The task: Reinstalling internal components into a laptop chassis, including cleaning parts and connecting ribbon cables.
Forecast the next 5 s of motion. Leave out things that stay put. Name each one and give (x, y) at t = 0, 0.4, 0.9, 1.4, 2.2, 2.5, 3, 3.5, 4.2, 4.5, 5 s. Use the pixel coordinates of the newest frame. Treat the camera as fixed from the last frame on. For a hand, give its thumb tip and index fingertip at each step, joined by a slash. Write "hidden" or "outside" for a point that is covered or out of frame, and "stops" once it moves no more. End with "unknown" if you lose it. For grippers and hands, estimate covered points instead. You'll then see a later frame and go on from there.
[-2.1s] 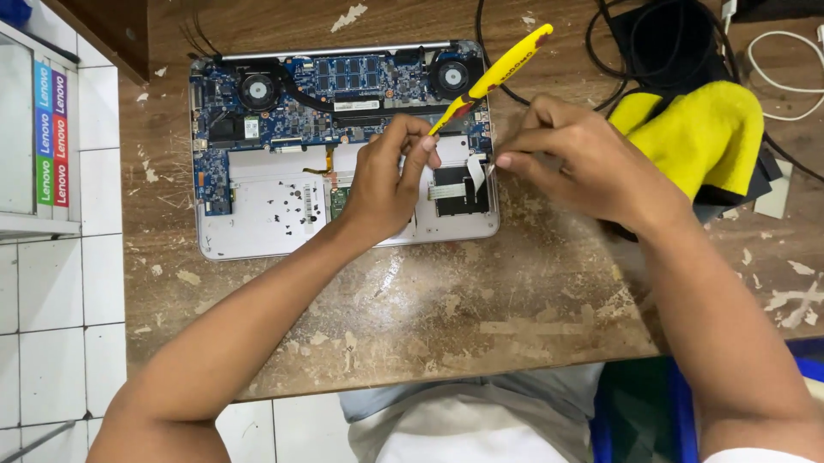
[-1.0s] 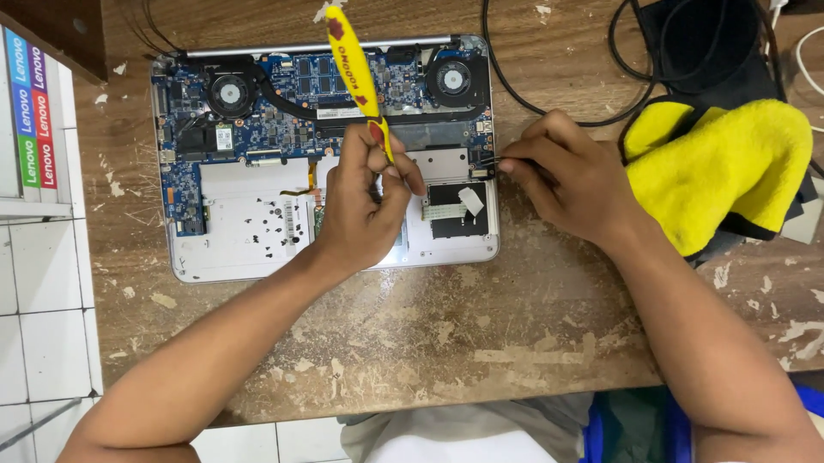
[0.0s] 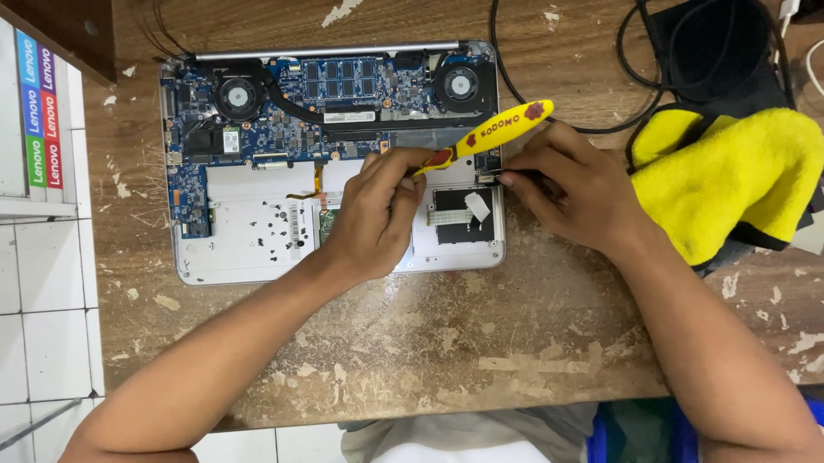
yellow toothbrush: (469, 144) (370, 121) (436, 144) (549, 275) (630, 274) stops
black curved tweezers: (515, 174) (503, 169) (526, 168) (568, 153) (547, 154) (514, 171) (505, 193) (501, 214) (510, 208) (558, 206) (503, 215)
white ribbon cable: (466, 213) (466, 213) (466, 213) (463, 195) (458, 164) (436, 215) (444, 213) (473, 226) (463, 220) (457, 222) (436, 223)
left hand: (404, 179)/(440, 162) (420, 181)/(403, 179) (423, 187)/(420, 181) (476, 215)/(511, 220) (492, 188)/(489, 181) (433, 164)/(431, 163) (448, 167)/(446, 169) (474, 203)/(482, 197) (461, 190)/(469, 185) (462, 188)/(470, 182) (450, 179)/(456, 173)
right hand: (509, 171)/(509, 169) (507, 166)/(507, 166) (508, 164)/(509, 159) (538, 147)/(543, 145) (538, 170)/(543, 163) (510, 180)/(512, 171) (500, 200)/(498, 194) (501, 222)/(499, 213) (510, 214)/(508, 207) (490, 206)/(497, 188) (450, 178)/(442, 188)

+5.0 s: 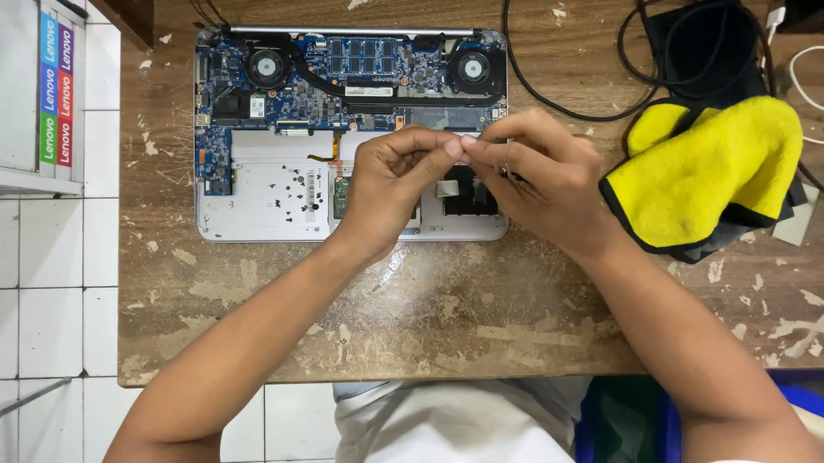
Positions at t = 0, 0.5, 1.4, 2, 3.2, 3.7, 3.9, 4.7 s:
black curved tweezers: (512, 176) (476, 210) (468, 150) (469, 154) (459, 150) (457, 144) (456, 143) (460, 135)
white ribbon cable: (448, 188) (431, 191) (447, 190) (448, 189) (450, 189) (450, 190) (450, 189) (457, 188)
left hand: (465, 142)/(470, 139) (416, 191)/(422, 186) (427, 211)/(437, 209) (427, 214)/(436, 208) (436, 215)/(437, 211) stops
right hand: (465, 142)/(458, 148) (437, 215)/(426, 216) (446, 186)/(442, 176) (445, 183)/(439, 176) (444, 177)/(441, 172) (442, 177)/(439, 177) (441, 177)/(439, 180) (444, 175)/(437, 172)

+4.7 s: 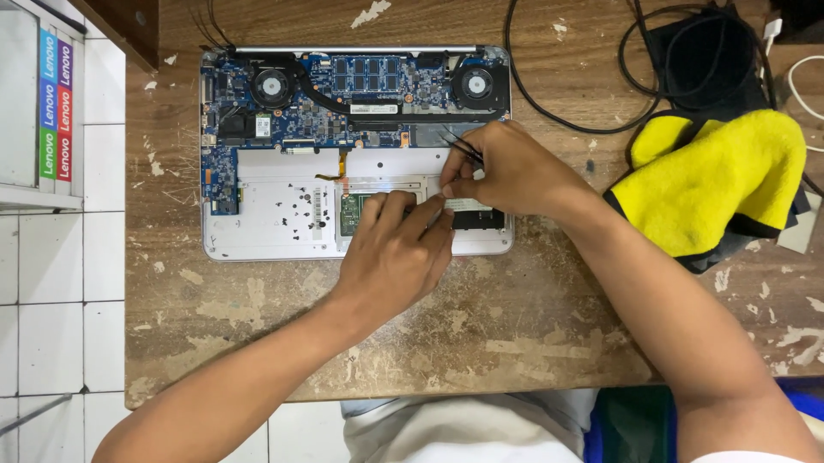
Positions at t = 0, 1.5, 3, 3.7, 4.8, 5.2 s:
black curved tweezers: (466, 150) (460, 196) (459, 191) (460, 191) (464, 191) (456, 195)
right hand: (451, 190)/(444, 188) (469, 202)/(463, 202) (478, 190)/(469, 202) (480, 190)/(470, 202) (477, 187)/(459, 186) (479, 193)/(462, 192)

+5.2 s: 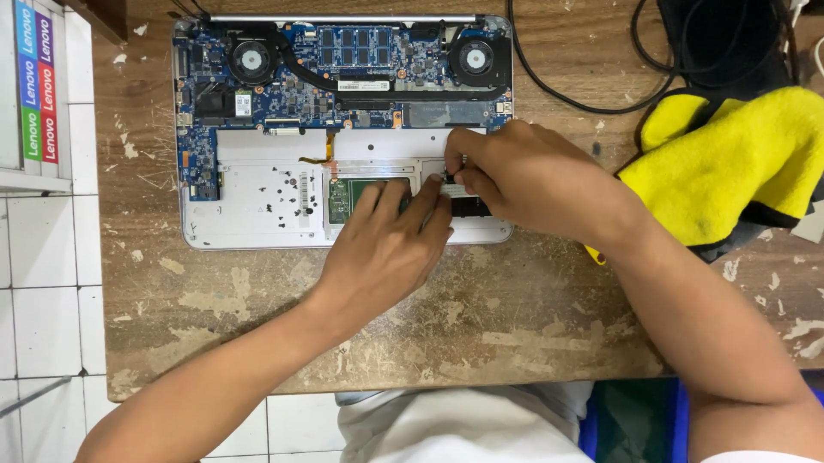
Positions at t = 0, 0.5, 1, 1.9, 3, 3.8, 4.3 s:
black curved tweezers: (452, 177) (451, 177) (456, 174) (467, 169) (505, 156) (474, 167) (457, 167)
white ribbon cable: (455, 190) (455, 189) (451, 189) (460, 189) (474, 182) (469, 187) (466, 186)
left hand: (434, 230)/(437, 212) (444, 224)/(440, 207) (441, 226)/(440, 208) (439, 228)/(440, 206) (448, 239)/(448, 186) (459, 235)/(449, 190) (454, 229)/(447, 189)
right hand: (476, 175)/(459, 174) (469, 171)/(464, 174) (467, 167)/(456, 166) (466, 177)/(467, 171) (501, 164)/(505, 160) (472, 172)/(477, 163) (464, 163)/(474, 157)

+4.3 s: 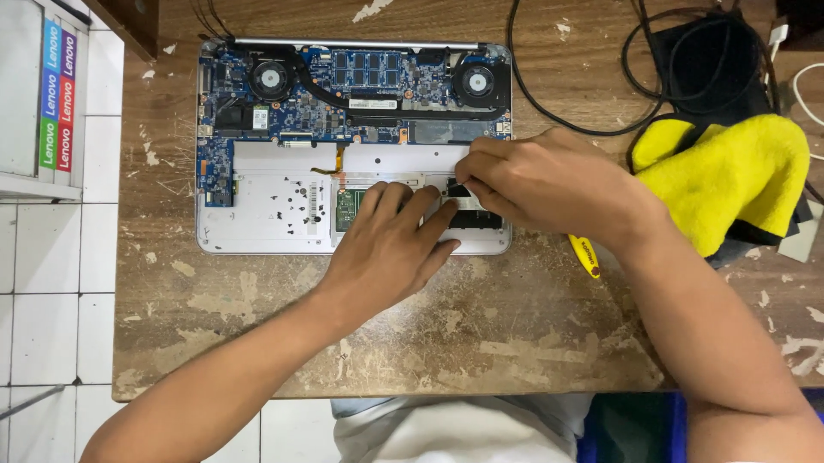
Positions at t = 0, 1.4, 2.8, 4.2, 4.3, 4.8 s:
black curved tweezers: (461, 184) hidden (402, 149) (532, 163) (574, 142) (581, 150)
left hand: (457, 242)/(451, 204) (442, 196)/(441, 193) (438, 191)/(425, 194) (447, 194)/(440, 194) (450, 194)/(445, 185) (449, 193)/(439, 184)
right hand: (468, 180)/(477, 175) (489, 197)/(482, 201) (406, 166)/(409, 155) (527, 176)/(530, 172) (579, 149)/(587, 156) (582, 168)/(597, 178)

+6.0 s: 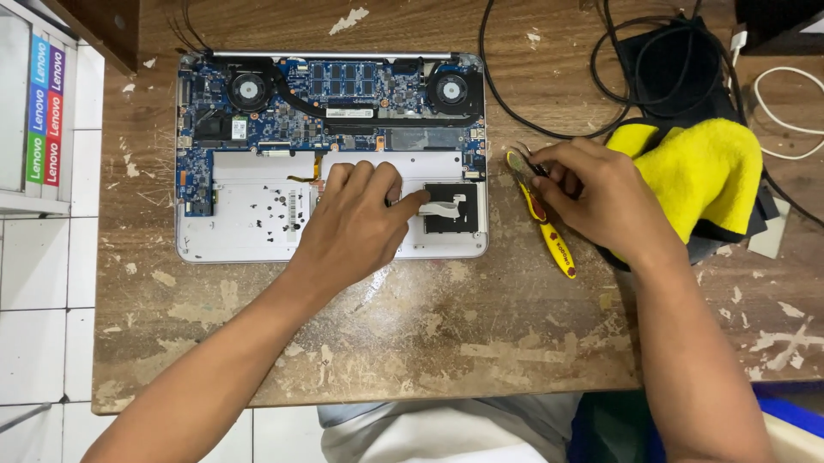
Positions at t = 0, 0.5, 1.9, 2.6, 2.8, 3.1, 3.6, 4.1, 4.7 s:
black curved tweezers: (534, 167) (536, 169) (530, 175) (515, 179) (506, 204) (453, 204) (455, 184) (450, 194) (450, 190)
left hand: (400, 203)/(424, 192) (401, 204)/(410, 206) (416, 193)/(405, 195) (402, 218)/(419, 210) (410, 233)/(431, 219) (411, 241)/(427, 223) (406, 242)/(434, 222) (420, 266)/(440, 224) (457, 281)/(440, 216)
right hand: (538, 183)/(529, 165) (540, 188)/(534, 165) (535, 194)/(528, 173) (516, 181)/(500, 165) (484, 210)/(477, 193) (434, 203)/(425, 200) (448, 183)/(445, 185) (440, 198)/(438, 198) (445, 186)/(438, 188)

